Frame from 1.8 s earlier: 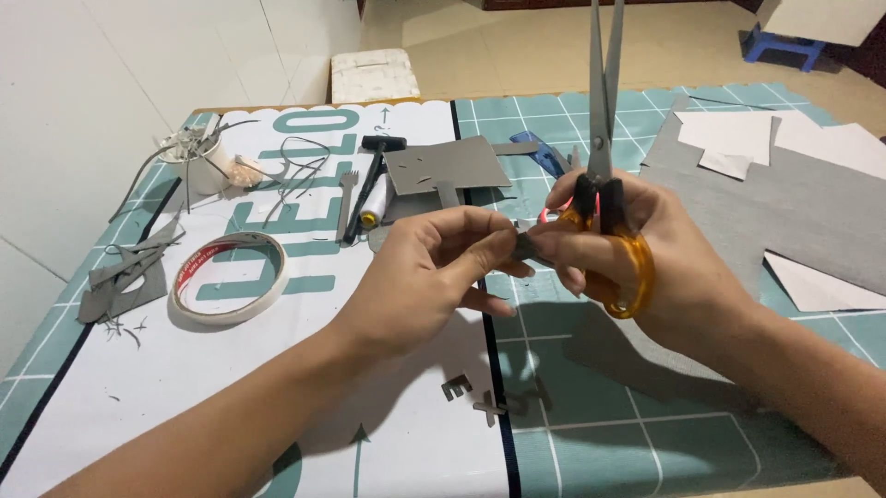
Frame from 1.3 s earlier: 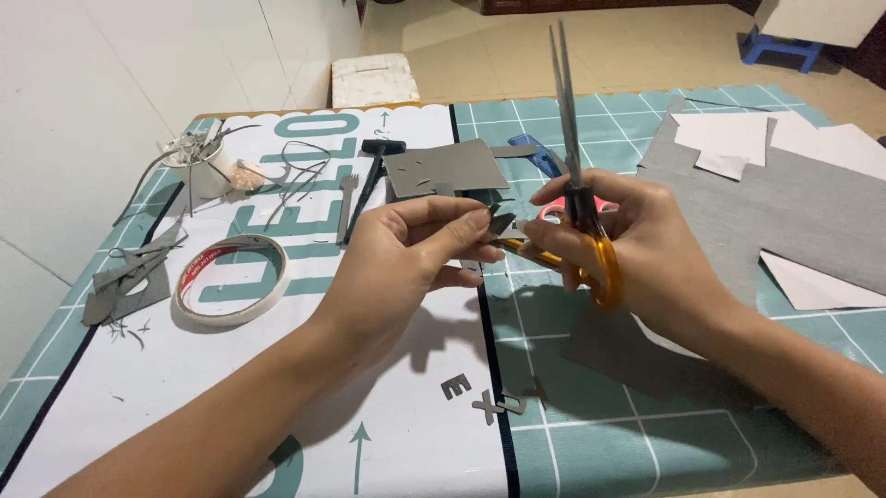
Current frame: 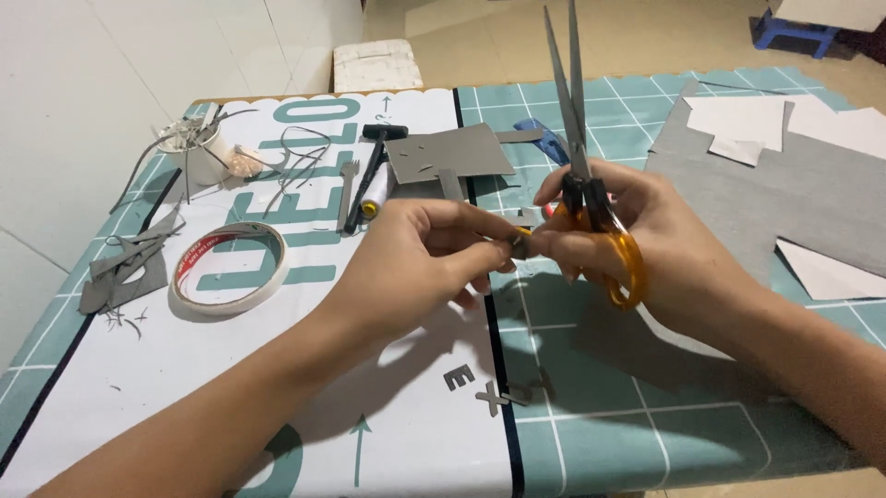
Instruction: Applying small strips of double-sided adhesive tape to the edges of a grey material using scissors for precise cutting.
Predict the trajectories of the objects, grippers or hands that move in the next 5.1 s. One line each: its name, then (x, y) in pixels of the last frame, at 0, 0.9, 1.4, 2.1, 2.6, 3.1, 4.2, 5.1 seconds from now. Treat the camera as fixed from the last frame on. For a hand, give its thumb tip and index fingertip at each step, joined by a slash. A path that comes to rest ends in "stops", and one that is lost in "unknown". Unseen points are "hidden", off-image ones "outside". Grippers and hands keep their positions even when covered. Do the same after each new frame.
orange-handled scissors: (583, 177) (529, 235) (528, 234) (527, 235) (525, 233) (525, 234) (527, 234) (533, 223)
small grey cut-out letter N: (519, 246) (480, 176) (483, 179) (482, 178) (483, 180) (478, 177) (482, 185) (481, 159)
left hand: (508, 250)/(525, 239) (473, 189)/(453, 175) (479, 196)/(448, 191) (472, 195)/(402, 196) (475, 189)/(399, 204) (471, 188)/(402, 194) (470, 189)/(478, 185) (472, 174)/(468, 157)
right hand: (531, 242)/(540, 219) (497, 277)/(499, 265) (495, 272)/(507, 282) (493, 275)/(510, 286) (491, 277)/(519, 290) (492, 275)/(522, 288) (493, 278)/(511, 286) (498, 260)/(511, 281)

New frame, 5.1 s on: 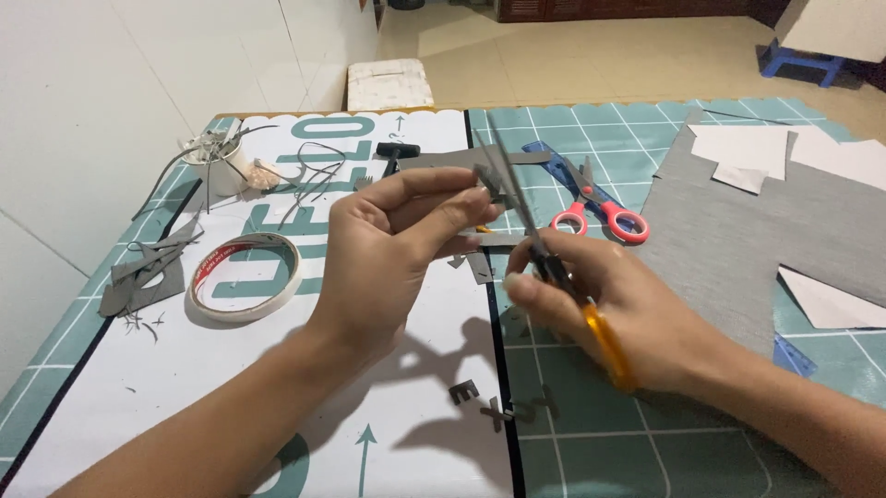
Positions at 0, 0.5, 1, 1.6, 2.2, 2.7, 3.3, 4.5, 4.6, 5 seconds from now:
orange-handled scissors: (539, 246) (536, 257) (532, 253) (536, 254) (535, 251) (531, 249) (527, 257) stops
small grey cut-out letter N: (490, 184) (494, 194) (493, 201) (495, 199) (494, 198) (494, 202) (488, 203) (491, 210) (497, 214) (500, 217)
left hand: (481, 199)/(478, 181) (478, 214)/(474, 168) (479, 217)/(438, 205) (481, 218)/(439, 215) (482, 212)/(432, 209) (475, 201)/(428, 186) (465, 196)/(411, 186) (468, 203)/(403, 195) (477, 211)/(414, 197) (479, 214)/(412, 202)

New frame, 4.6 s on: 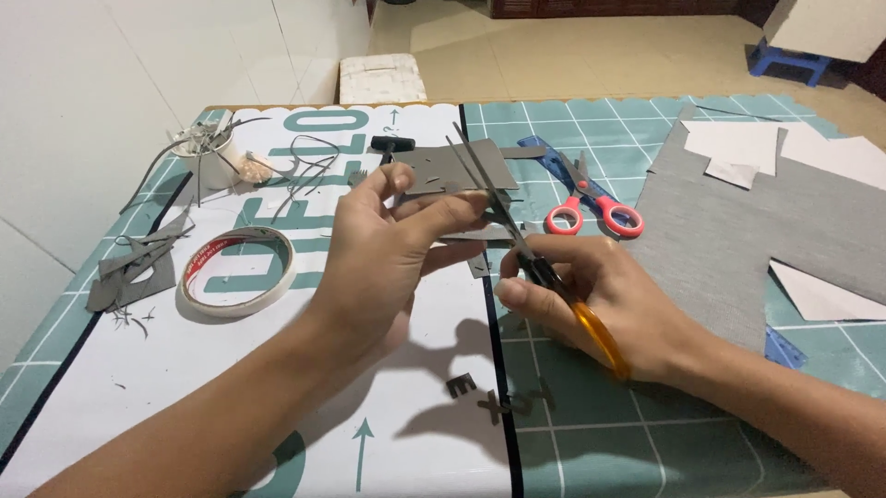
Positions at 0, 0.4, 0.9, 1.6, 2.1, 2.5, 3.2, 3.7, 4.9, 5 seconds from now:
orange-handled scissors: (523, 249) (524, 253) (525, 256) (619, 171) (601, 182) (597, 192) (588, 199) (585, 202) (597, 189) (591, 195)
small grey cut-out letter N: (494, 208) (497, 210) (496, 210) (512, 233) (514, 242) (519, 251) (518, 260) (517, 267) (514, 242) (500, 228)
left hand: (474, 204)/(411, 190) (476, 207)/(408, 195) (477, 207)/(409, 198) (494, 221)/(430, 211) (496, 226)/(453, 218) (505, 250)/(460, 231) (494, 258)/(448, 255) (488, 262)/(440, 260) (504, 232)/(514, 237) (491, 223)/(498, 224)
right hand: (498, 286)/(512, 309) (494, 291)/(511, 305) (489, 293)/(514, 310) (552, 231)/(571, 212) (538, 244)/(555, 226) (533, 256)/(567, 240) (522, 259)/(559, 244) (518, 265)/(569, 252) (535, 243)/(555, 230) (534, 250)/(552, 241)

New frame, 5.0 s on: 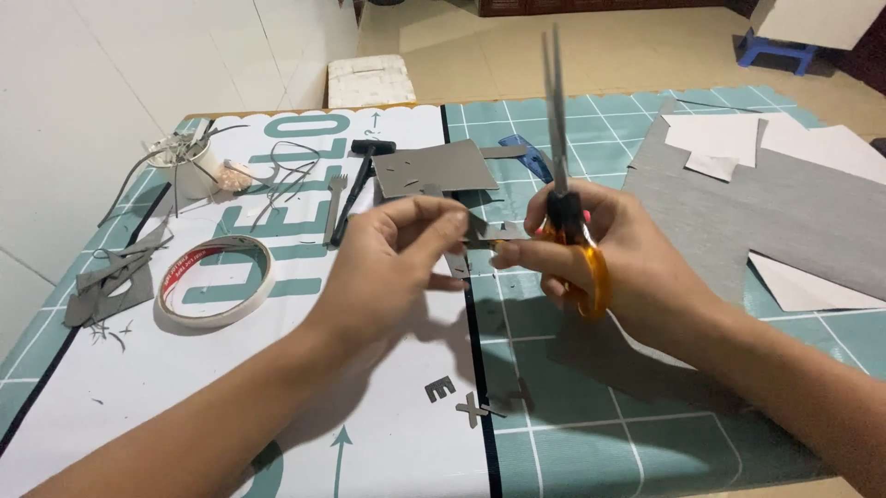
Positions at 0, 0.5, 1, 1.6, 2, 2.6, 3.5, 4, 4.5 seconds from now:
orange-handled scissors: (562, 191) (514, 252) (513, 253) stops
small grey cut-out letter N: (475, 227) (457, 200) (459, 206) (465, 206) (465, 203) (465, 207) (463, 215) stops
left hand: (466, 222)/(473, 222) (446, 190)/(453, 190) (445, 196)/(412, 181) (456, 216)/(408, 176) (456, 213)/(394, 183) (454, 221)/(390, 190) (463, 231)/(397, 197) stops
right hand: (507, 248)/(526, 238) (477, 292)/(485, 291) (480, 300)/(483, 291) (477, 301)/(477, 291) (479, 294)/(479, 287) (476, 298)/(477, 292) (474, 302)/(487, 299) (472, 304)/(492, 305) (474, 307)/(491, 310)

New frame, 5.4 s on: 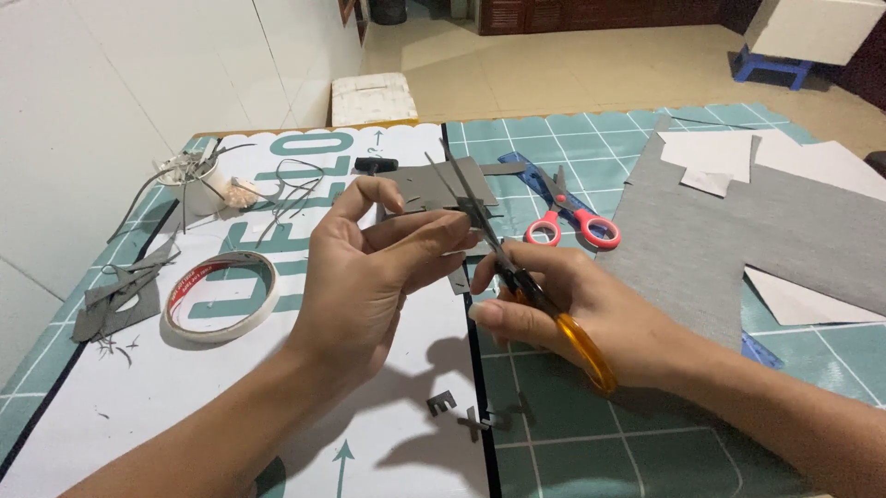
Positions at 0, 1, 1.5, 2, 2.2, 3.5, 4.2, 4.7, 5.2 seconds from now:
orange-handled scissors: (507, 264) (496, 275) (499, 275) (498, 275) (501, 279) (541, 222) (525, 227) (523, 234) (517, 248)
small grey cut-out letter N: (471, 217) (469, 227) (469, 223) (469, 224) (467, 226) (487, 266) (486, 279) (481, 286) (431, 352)
left hand: (453, 227)/(397, 212) (445, 224)/(395, 208) (447, 227)/(388, 206) (443, 225)/(388, 206) (444, 226)/(384, 203) (471, 249)/(422, 217) (474, 260)/(437, 242) (479, 281)/(487, 280) (405, 308)/(437, 311)
right hand: (475, 309)/(473, 302) (468, 319)/(482, 318) (473, 317)/(476, 311) (468, 314)/(487, 322) (471, 321)/(480, 313) (500, 272)/(521, 248) (501, 278)/(509, 251) (499, 283)/(503, 256) (507, 291)/(526, 221)

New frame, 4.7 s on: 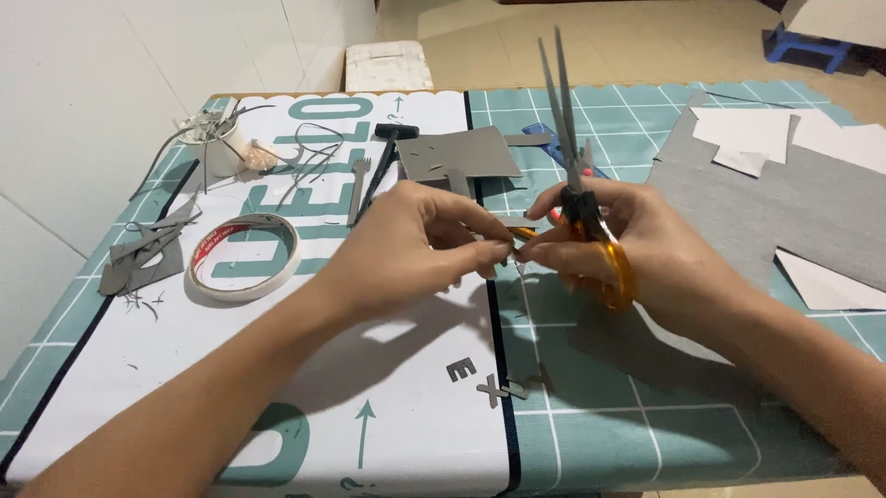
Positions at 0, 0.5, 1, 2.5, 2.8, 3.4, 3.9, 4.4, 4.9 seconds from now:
orange-handled scissors: (576, 190) (562, 208) (595, 165) (601, 142) stops
small grey cut-out letter N: (509, 253) (456, 318) (450, 325) (448, 321) (448, 321) (448, 321) (448, 321) hidden hidden
grey card with pink flower: (458, 154) (458, 154) (458, 154) (414, 117) (446, 104) (536, 213) (623, 245) (626, 351) (632, 352)
left hand: (507, 249)/(514, 248) (431, 272)/(461, 278) (440, 310)/(459, 321) (336, 100)/(357, 84) (366, 111)/(389, 109) (487, 211)/(446, 102) (512, 228)/(525, 213) (509, 356)/(501, 346) (502, 408)/(489, 310)
right hand: (527, 252)/(530, 225) (532, 261)/(555, 191) (598, 210)/(606, 172) (591, 182)/(590, 163) (554, 196)/(558, 135) (578, 227)/(556, 136) (670, 179)/(674, 173) (635, 301)/(624, 280) (633, 303)/(600, 255)

